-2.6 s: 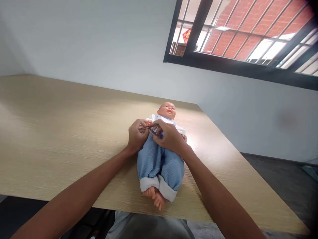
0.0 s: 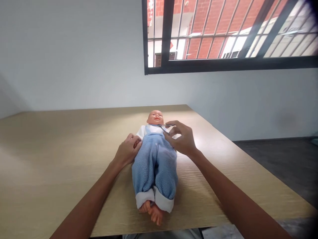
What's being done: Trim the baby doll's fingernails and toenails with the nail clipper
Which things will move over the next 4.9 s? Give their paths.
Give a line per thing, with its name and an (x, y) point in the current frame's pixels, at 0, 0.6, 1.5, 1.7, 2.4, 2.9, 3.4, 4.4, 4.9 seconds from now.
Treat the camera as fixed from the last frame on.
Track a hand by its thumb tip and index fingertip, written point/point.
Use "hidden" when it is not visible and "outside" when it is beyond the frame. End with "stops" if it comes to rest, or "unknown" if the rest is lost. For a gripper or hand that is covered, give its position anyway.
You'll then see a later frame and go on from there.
metal nail clipper: (166, 127) (178, 134) (184, 135) (181, 138) (178, 140) (178, 141) (192, 135) (178, 148) (180, 149)
baby doll in blue overalls: (155, 159) (155, 159) (158, 168) (158, 171) stops
left hand: (141, 142)/(143, 143) (170, 145)/(171, 140) (176, 143)/(170, 147) (175, 143)/(170, 147) (174, 143)/(171, 148) (173, 143)/(171, 147) (177, 143)/(176, 147) (178, 146)/(178, 148) (177, 145)/(176, 148)
right hand: (164, 133)/(165, 127) (176, 135)/(178, 133) (182, 135)/(185, 132) (176, 143)/(180, 137) (173, 143)/(177, 143) (173, 145)/(175, 143) (185, 132)/(190, 133) (172, 148)/(178, 151) (172, 147)/(178, 150)

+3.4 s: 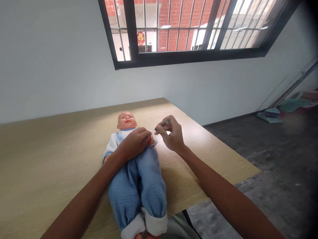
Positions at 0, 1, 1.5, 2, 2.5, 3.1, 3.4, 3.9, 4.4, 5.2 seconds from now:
metal nail clipper: (162, 127) (151, 142) (153, 143) (161, 130) (152, 139) (150, 137) (150, 134) (149, 135) (160, 128) (151, 139)
left hand: (151, 137)/(151, 141) (152, 140)/(153, 142) (151, 140)/(151, 142) (151, 136)/(152, 140) (151, 133)/(154, 135) (151, 135)/(152, 138) (154, 138)/(155, 133) (154, 139)/(155, 133) (149, 132)/(156, 130) (154, 138)/(155, 134)
right hand: (155, 125)/(161, 125) (145, 143)/(152, 145) (144, 143)/(151, 144) (152, 130)/(157, 130) (145, 141)/(150, 138) (144, 137)/(149, 138) (143, 135)/(149, 137) (142, 135)/(150, 134) (153, 129)/(159, 126) (145, 139)/(150, 141)

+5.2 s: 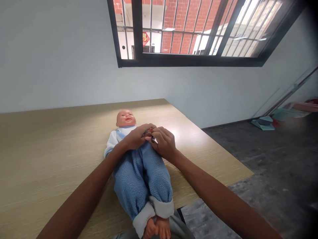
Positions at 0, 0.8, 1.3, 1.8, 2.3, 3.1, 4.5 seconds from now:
metal nail clipper: (153, 137) (149, 134) (155, 130) (161, 132) (163, 133) (161, 130) (175, 165)
baby doll in blue overalls: (138, 163) (138, 164) (139, 164) (140, 163) (140, 163) (140, 163) (133, 158)
left hand: (155, 136)/(156, 132) (156, 135)/(158, 129) (153, 133)/(157, 133) (154, 132)/(155, 132) (156, 135)/(155, 131) (156, 134)/(155, 132) (153, 220)/(157, 196)
right hand: (147, 136)/(151, 139) (143, 131)/(147, 134) (147, 128)/(153, 128) (153, 132)/(161, 130) (160, 127)/(163, 130) (158, 123)/(162, 129) (176, 170)/(174, 159)

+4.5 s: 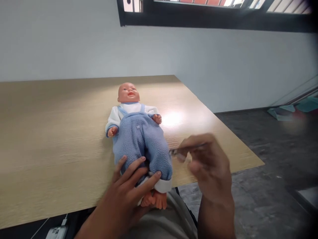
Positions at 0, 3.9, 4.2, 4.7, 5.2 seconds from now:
metal nail clipper: (186, 151) (151, 217) (146, 212) (145, 208) (147, 211)
left hand: (154, 195)/(160, 176) (146, 199)/(147, 165) (145, 195)/(146, 163) (144, 195)/(147, 164) (144, 197)/(148, 162)
right hand: (187, 157)/(185, 144) (152, 184)/(146, 199) (152, 192)/(144, 211) (149, 187)/(141, 207) (154, 191)/(142, 209)

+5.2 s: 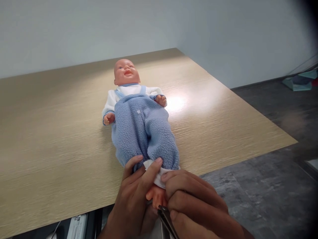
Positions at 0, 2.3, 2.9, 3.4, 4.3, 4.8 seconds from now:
metal nail clipper: (167, 221) (161, 218) (160, 218) (157, 217) (151, 213) (134, 195)
left hand: (160, 199)/(160, 158) (158, 189)/(163, 159) (158, 187)/(163, 157) (159, 192)/(164, 159) (159, 189)/(168, 160) unknown
right hand: (172, 193)/(161, 218) (169, 209)/(160, 229) (153, 207)/(167, 234) (153, 225)/(160, 222) (118, 219)/(156, 210) (129, 198)/(138, 198)

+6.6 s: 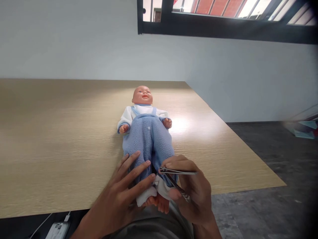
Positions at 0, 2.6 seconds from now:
metal nail clipper: (175, 178) (169, 166)
baby doll in blue overalls: (147, 141) (146, 133)
left hand: (144, 192)/(158, 179) (147, 190)/(155, 187)
right hand: (177, 195)/(171, 173) (187, 175)/(175, 157)

